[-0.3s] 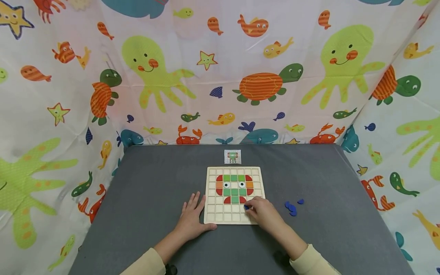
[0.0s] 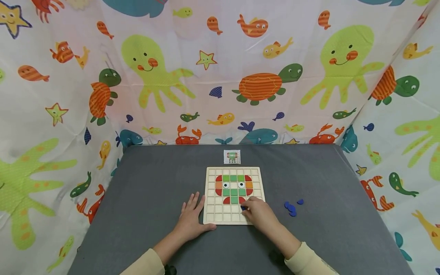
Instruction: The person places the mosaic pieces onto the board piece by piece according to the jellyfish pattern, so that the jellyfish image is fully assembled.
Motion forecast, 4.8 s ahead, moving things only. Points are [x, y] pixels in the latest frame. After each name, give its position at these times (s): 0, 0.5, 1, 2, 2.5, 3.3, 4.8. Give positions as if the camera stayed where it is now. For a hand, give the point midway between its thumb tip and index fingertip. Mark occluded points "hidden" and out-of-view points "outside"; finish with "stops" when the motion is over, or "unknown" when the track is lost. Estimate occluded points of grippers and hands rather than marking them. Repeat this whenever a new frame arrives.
blue semicircle mosaic piece: [300, 202] [300, 202] [300, 202] [301, 203] [300, 202] [302, 203] [245, 216]
right hand: [243, 209] [241, 208] [243, 206] [299, 202] [299, 202] [301, 203] [245, 216]

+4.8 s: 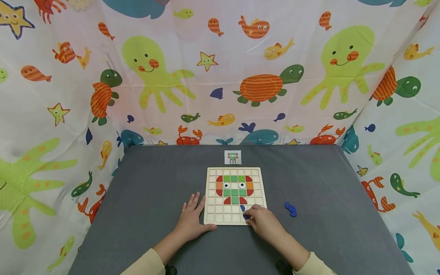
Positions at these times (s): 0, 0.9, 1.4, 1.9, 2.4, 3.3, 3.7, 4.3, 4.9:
blue semicircle mosaic piece: [293, 215] [293, 215] [293, 214] [294, 214] [294, 213] [297, 210] [268, 204] [238, 207] [237, 207]
right hand: [246, 217] [246, 215] [270, 209] [292, 209] [292, 214] [294, 210] [267, 204] [237, 209] [235, 208]

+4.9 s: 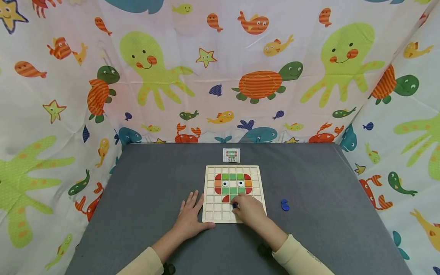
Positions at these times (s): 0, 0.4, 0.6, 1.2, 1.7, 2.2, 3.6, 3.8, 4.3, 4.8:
blue semicircle mosaic piece: [285, 209] [285, 209] [285, 208] [286, 208] [287, 208] [289, 208] [235, 213] stops
right hand: [234, 206] [240, 203] [254, 201] [286, 206] [288, 207] [288, 208] [235, 214] stops

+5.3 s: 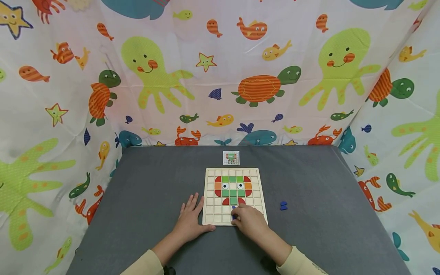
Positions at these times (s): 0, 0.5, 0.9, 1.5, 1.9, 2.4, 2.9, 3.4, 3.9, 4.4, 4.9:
blue semicircle mosaic piece: [284, 208] [284, 208] [284, 208] [284, 208] [284, 207] [290, 208] [291, 209] [277, 206] [239, 206] [226, 207] [226, 207]
right hand: [233, 218] [235, 217] [258, 208] [286, 207] [283, 206] [290, 209] [289, 210] [275, 206] [239, 208] [225, 208] [224, 209]

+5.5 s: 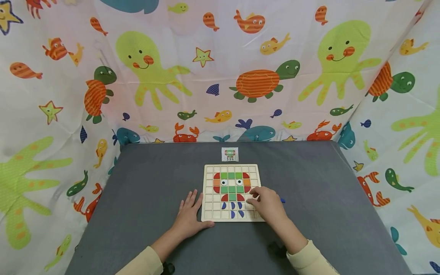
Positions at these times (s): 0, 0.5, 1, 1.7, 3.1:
blue semicircle mosaic piece: [283, 200] [282, 200] [281, 204] [264, 204] [225, 213]
right hand: [249, 197] [278, 200] [279, 204] [263, 205] [223, 214]

